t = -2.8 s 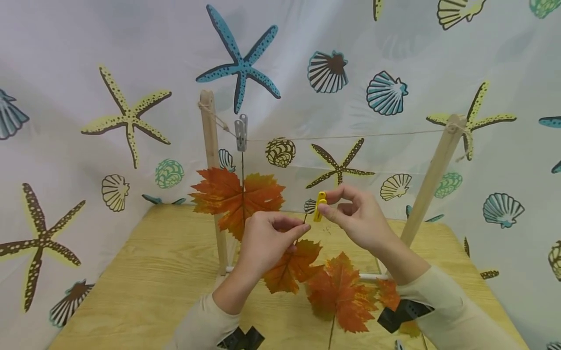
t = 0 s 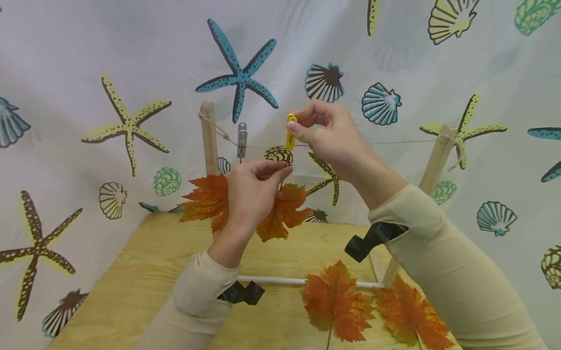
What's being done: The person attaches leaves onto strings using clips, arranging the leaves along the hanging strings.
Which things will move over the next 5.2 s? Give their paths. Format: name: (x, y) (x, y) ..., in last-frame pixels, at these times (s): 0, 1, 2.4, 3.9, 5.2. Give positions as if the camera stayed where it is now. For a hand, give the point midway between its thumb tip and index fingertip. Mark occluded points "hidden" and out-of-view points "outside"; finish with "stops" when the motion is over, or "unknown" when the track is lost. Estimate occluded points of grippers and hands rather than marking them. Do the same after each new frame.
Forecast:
yellow clothespin: (290, 133) (287, 147) (286, 153) stops
left hand: (276, 167) (275, 167) (263, 186) (266, 213) (272, 226)
right hand: (274, 132) (270, 146) (287, 156) (291, 198) (291, 224)

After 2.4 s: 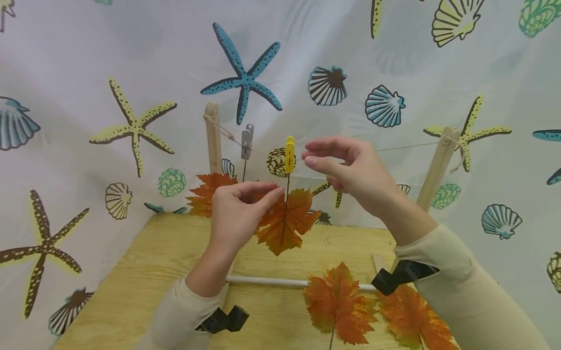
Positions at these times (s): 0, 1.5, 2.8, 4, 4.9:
left hand: (266, 187) (270, 214) (275, 226) (285, 247) (299, 273)
right hand: (290, 157) (294, 199) (294, 225) (306, 241) (309, 261)

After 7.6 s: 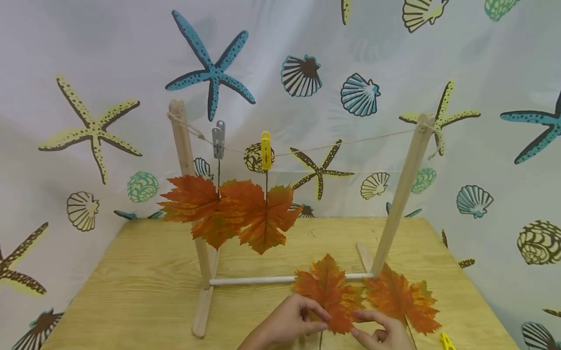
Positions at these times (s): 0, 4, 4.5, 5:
left hand: (310, 307) (317, 306) (320, 305) (322, 304)

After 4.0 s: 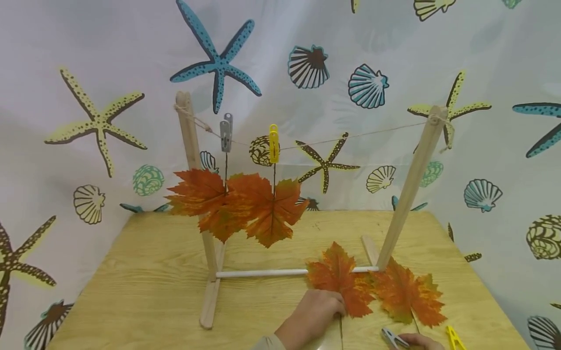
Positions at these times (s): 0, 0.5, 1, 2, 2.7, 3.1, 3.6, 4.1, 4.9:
orange maple leaf: (339, 280) (333, 278) (327, 278) (320, 274) (335, 260) (331, 268) (333, 266) (343, 283) (340, 269)
gray clothespin: hidden (394, 330) (390, 326) (385, 315) (376, 319) (376, 306) (380, 284) (387, 278) (381, 249)
left hand: (322, 300) (326, 298) (327, 297) (328, 278) (329, 266) (329, 258) (329, 252) (331, 248) (327, 239)

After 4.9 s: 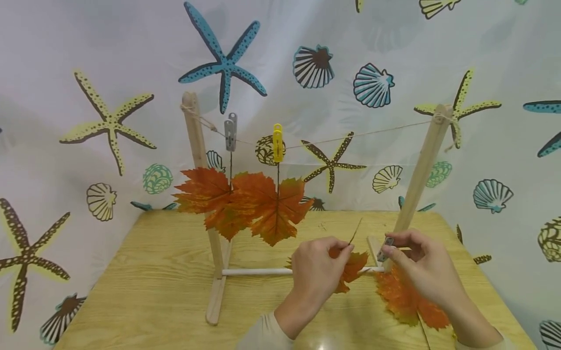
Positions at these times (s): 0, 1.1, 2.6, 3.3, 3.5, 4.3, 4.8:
orange maple leaf: (345, 268) (339, 241) (327, 210) (327, 208) (327, 207) (321, 205) (321, 205)
gray clothespin: (386, 249) (366, 207) (339, 156) (331, 134) stops
left hand: (331, 238) (323, 212) (310, 183) (308, 175) (307, 173) stops
right hand: (358, 236) (342, 200) (319, 152) (310, 130) (305, 131) stops

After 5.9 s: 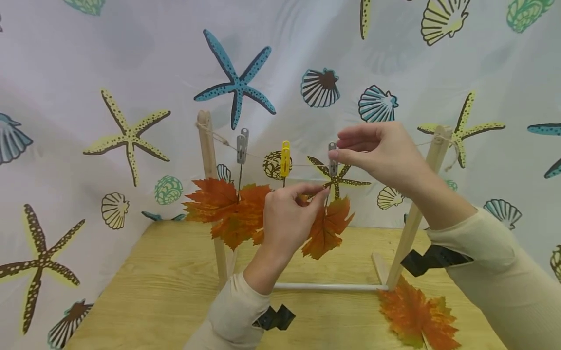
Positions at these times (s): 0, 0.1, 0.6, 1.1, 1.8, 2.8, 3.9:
left hand: (309, 187) (311, 188) (316, 201) (332, 222) (337, 235) (343, 257) (341, 279)
right hand: (313, 151) (316, 149) (330, 164) (332, 192) (340, 219) (345, 241) (336, 271)

